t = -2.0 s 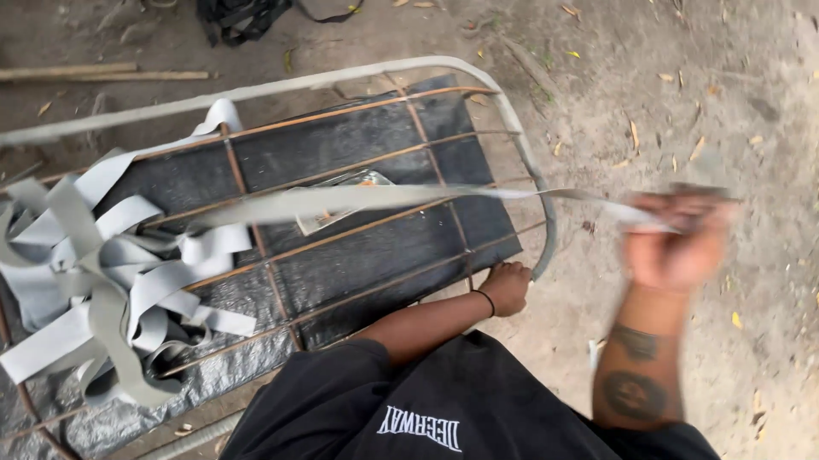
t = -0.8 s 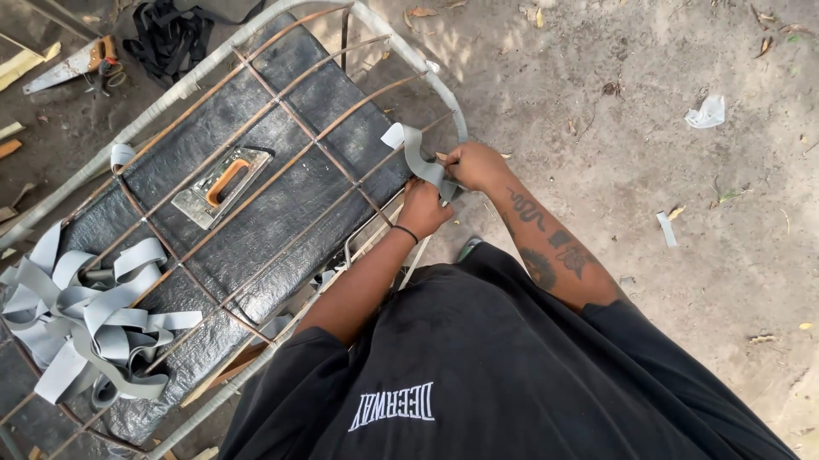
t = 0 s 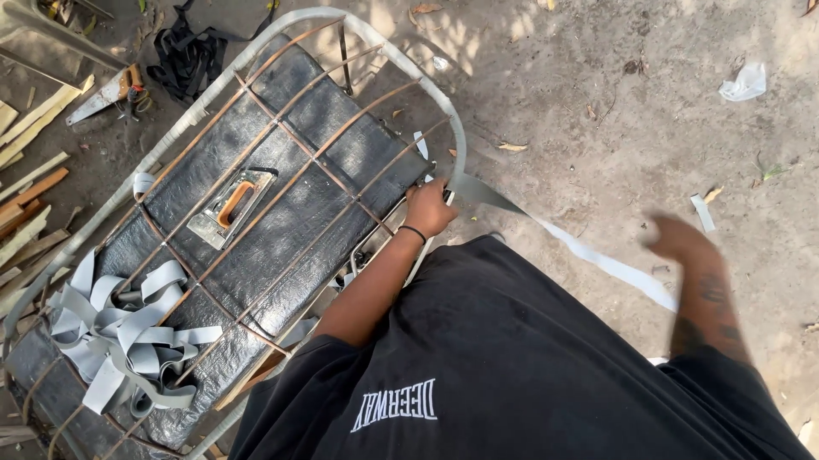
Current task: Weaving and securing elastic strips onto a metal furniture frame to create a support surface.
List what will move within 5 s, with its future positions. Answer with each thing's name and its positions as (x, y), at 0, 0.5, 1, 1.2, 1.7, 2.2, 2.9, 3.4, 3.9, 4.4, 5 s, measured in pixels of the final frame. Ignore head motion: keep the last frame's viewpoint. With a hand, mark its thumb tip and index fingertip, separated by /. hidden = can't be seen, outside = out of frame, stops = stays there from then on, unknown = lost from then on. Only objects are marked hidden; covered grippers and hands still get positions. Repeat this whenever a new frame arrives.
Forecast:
long grey elastic strip: (537, 222) (469, 196) (477, 195) (457, 182) (441, 167) (435, 168) (516, 220) (502, 246) (482, 248) (444, 171) (463, 197)
left hand: (452, 209)/(451, 199) (464, 199)/(453, 188) (460, 192)/(450, 205) (468, 193)/(451, 203) (450, 163)/(450, 196) (442, 170)/(444, 173) (477, 232)/(461, 194) (470, 216)/(474, 190) (452, 222)/(451, 182) (444, 174)/(437, 151) (481, 230)/(495, 219)
right hand: (642, 242)/(644, 210) (463, 177)/(474, 194) (491, 198)/(496, 206) (456, 177)/(467, 179) (429, 169)/(428, 163) (471, 157)/(452, 197) (465, 199)/(462, 202) (463, 190)/(452, 193) (458, 206)/(466, 220) (434, 171)/(433, 173) (457, 184)/(469, 202)

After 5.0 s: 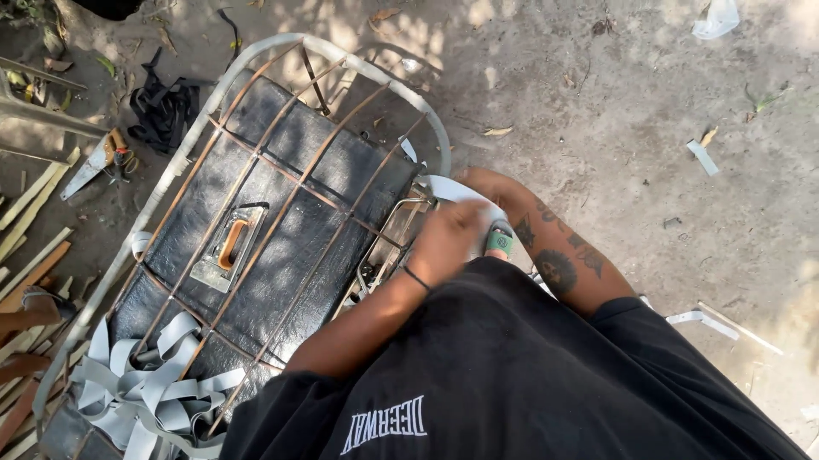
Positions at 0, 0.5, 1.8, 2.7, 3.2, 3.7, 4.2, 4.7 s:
long grey elastic strip: (454, 192) (447, 205) (435, 168) (453, 201) (496, 269) (452, 206) (434, 175) (424, 180)
left hand: (477, 221)/(489, 208) (448, 233)/(439, 184) (433, 187)/(423, 155) (463, 211)/(452, 188) (492, 400)/(521, 411) (430, 228)/(439, 184) (427, 189)/(419, 155) (418, 185)/(388, 159)
right hand: (446, 180)/(462, 196) (453, 193)/(455, 203) (418, 180)/(426, 183) (435, 179)/(444, 196) (439, 199)/(446, 213) (449, 216)/(465, 224) (421, 186)/(427, 188) (444, 195)/(447, 205)

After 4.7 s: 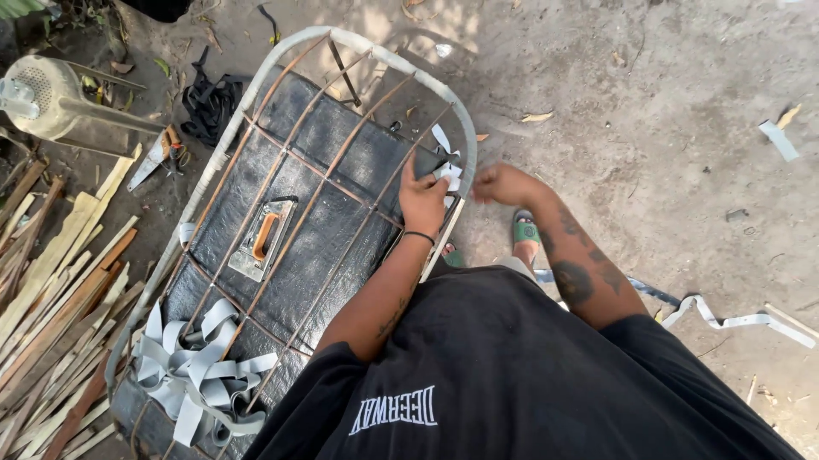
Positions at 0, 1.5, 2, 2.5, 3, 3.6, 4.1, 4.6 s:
long grey elastic strip: (449, 175) (477, 235) (461, 191) (442, 192) (438, 184) (450, 206) (437, 208) (519, 210)
left hand: (443, 181)/(413, 154) (456, 226)/(448, 217) (437, 200)/(444, 212) (433, 198)/(421, 202) (435, 197)/(416, 200) (524, 214)/(511, 214) (433, 210)/(425, 210) (460, 242)/(416, 214)
right hand: (471, 190)/(474, 200) (471, 201)/(472, 213) (448, 202)/(454, 201) (433, 192)/(437, 194) (445, 188)/(460, 217) (441, 205)/(458, 211) (449, 204)/(457, 213) (461, 205)/(474, 210)

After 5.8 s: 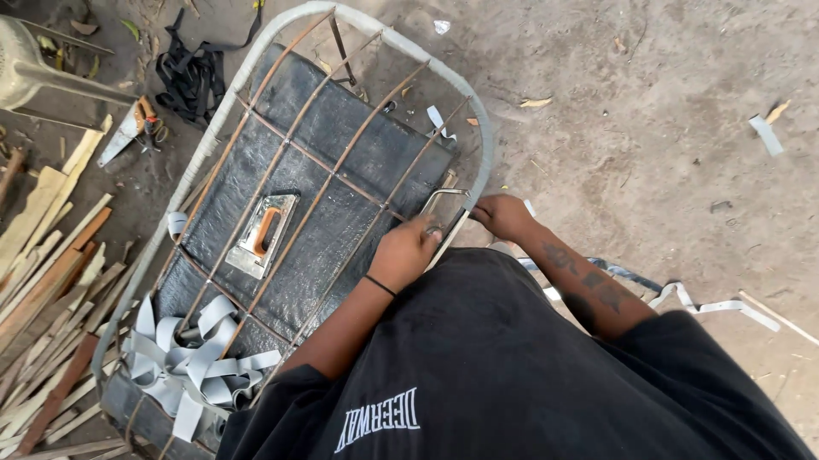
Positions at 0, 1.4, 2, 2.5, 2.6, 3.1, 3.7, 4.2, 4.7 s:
long grey elastic strip: (470, 206) (463, 199) (530, 284) (502, 254) (488, 230) (454, 207) (551, 309) (495, 278) (479, 214)
left hand: (438, 234)/(433, 219) (458, 239)/(471, 205) (468, 229)/(458, 206) (473, 222)/(465, 198) (468, 216)/(469, 212) (449, 203)/(456, 192) (485, 286)/(498, 259) (462, 229)/(455, 224) (459, 205)/(464, 194)
right hand: (468, 210)/(477, 214) (472, 175)/(461, 219) (473, 209)/(483, 226) (460, 214)/(467, 222) (448, 203)/(455, 211) (466, 256)/(464, 254) (473, 221)/(478, 235) (470, 238)/(481, 250) (467, 186)/(463, 188)

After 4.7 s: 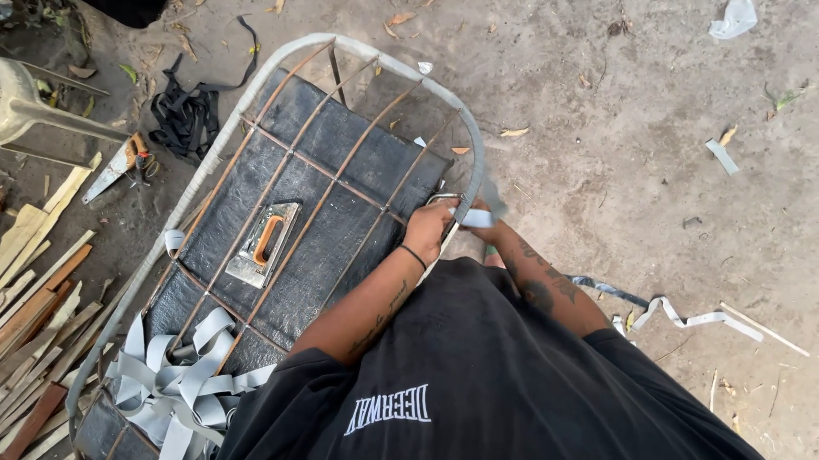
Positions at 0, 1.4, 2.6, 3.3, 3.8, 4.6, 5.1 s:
long grey elastic strip: (473, 218) (450, 223) (476, 223) (460, 238) (435, 221) (433, 216) (463, 245)
long thin pale wooden slat: hidden hidden (424, 260) (335, 391) (330, 392) (391, 305) (398, 302)
left hand: (455, 207)/(459, 198) (451, 220)/(446, 204) (430, 272)/(415, 244) (442, 236)/(432, 240) (444, 222)/(449, 240) (446, 239)/(449, 233) (443, 241)/(446, 240)
right hand: (460, 196)/(457, 198) (434, 203)/(441, 211) (443, 228)/(448, 244) (454, 224)/(455, 238) (428, 217)/(422, 220) (431, 217)/(435, 215) (485, 252)/(481, 271)

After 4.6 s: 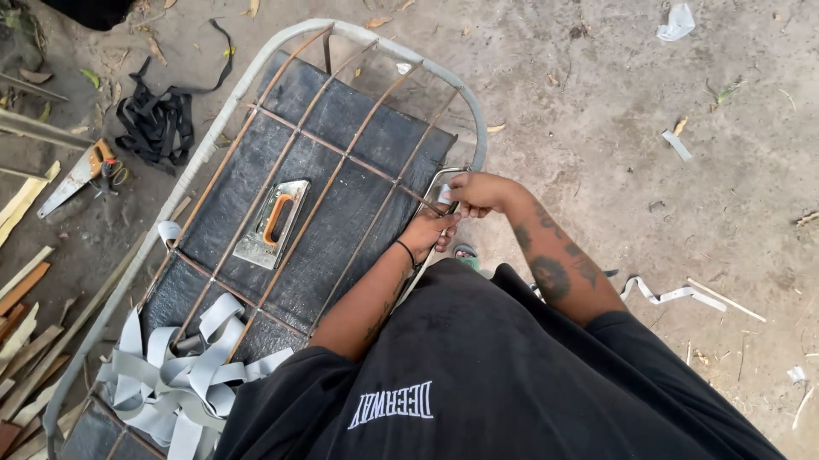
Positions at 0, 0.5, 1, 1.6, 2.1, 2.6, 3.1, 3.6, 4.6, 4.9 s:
long grey elastic strip: (445, 194) (474, 222) (452, 196) (468, 213) (445, 191) (445, 197) (443, 197) (445, 199) (461, 208) (472, 226)
long thin pale wooden slat: (412, 281) (419, 278) (436, 241) (438, 231) (434, 239) (346, 373) (357, 352) (370, 362) (413, 296) (421, 274)
left hand: (460, 215)/(460, 211) (457, 217)/(459, 217) (450, 201)/(462, 215) (444, 199)/(453, 215) (447, 203)/(447, 205) (395, 261)/(391, 248) (327, 396)/(352, 395) (344, 392)/(360, 386) (437, 203)/(443, 228) (445, 195)/(459, 231)
right hand: (444, 195)/(445, 195) (494, 229)/(491, 247) (438, 201)/(434, 197) (508, 232)/(508, 232) (445, 194)/(445, 194) (448, 200)/(445, 201) (447, 203)/(441, 201) (448, 204)/(441, 203) (474, 203)/(472, 214) (494, 221)/(496, 253)

